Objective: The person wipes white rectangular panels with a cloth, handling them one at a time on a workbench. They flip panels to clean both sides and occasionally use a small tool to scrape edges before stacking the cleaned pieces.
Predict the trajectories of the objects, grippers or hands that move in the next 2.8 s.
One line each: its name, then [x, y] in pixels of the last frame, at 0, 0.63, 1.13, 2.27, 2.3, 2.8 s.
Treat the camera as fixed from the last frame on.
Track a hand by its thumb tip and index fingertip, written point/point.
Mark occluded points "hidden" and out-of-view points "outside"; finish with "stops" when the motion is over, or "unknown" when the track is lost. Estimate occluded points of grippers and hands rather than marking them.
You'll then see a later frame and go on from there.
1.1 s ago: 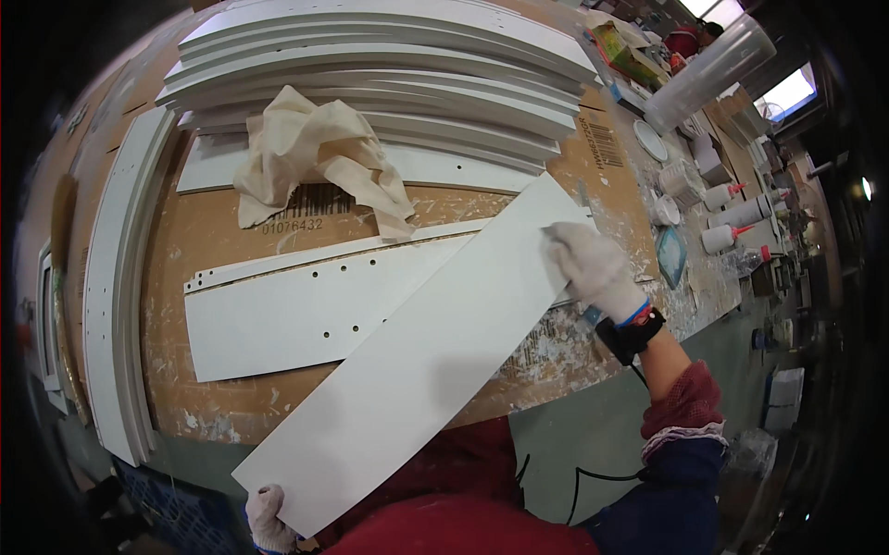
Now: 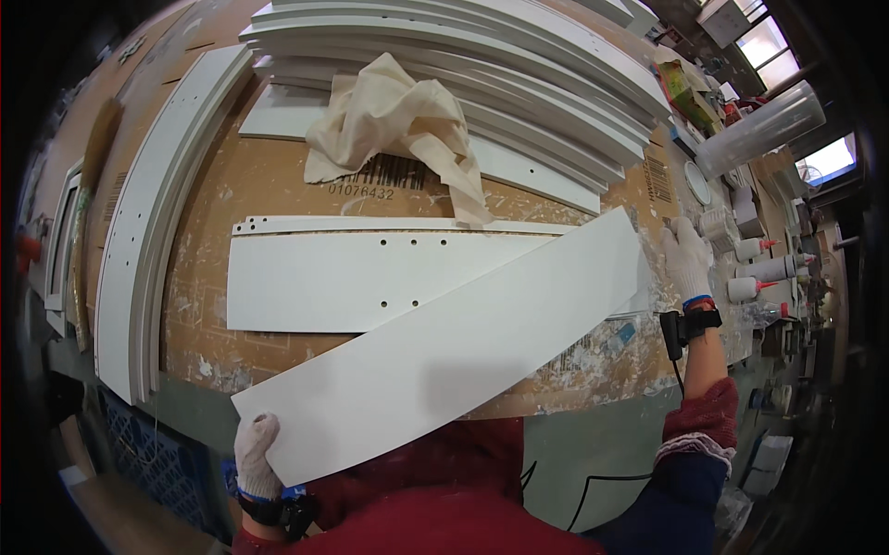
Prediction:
plain white rectangular panel: [451, 347] [478, 340] [453, 366] [461, 357] [455, 352] [502, 325]
small metal scraper blade: [670, 225] [633, 245] [589, 268] [347, 435] [340, 439] [586, 294]
left hand: [271, 414]/[281, 410] [292, 384]/[340, 362] [300, 373]/[353, 351] [283, 380]/[330, 352] [280, 381]/[332, 353] [304, 391]/[341, 369]
right hand: [664, 231]/[671, 231] [399, 340]/[396, 322] [591, 280]/[595, 268] [346, 477]/[331, 459] [361, 462]/[348, 444] [586, 312]/[586, 299]

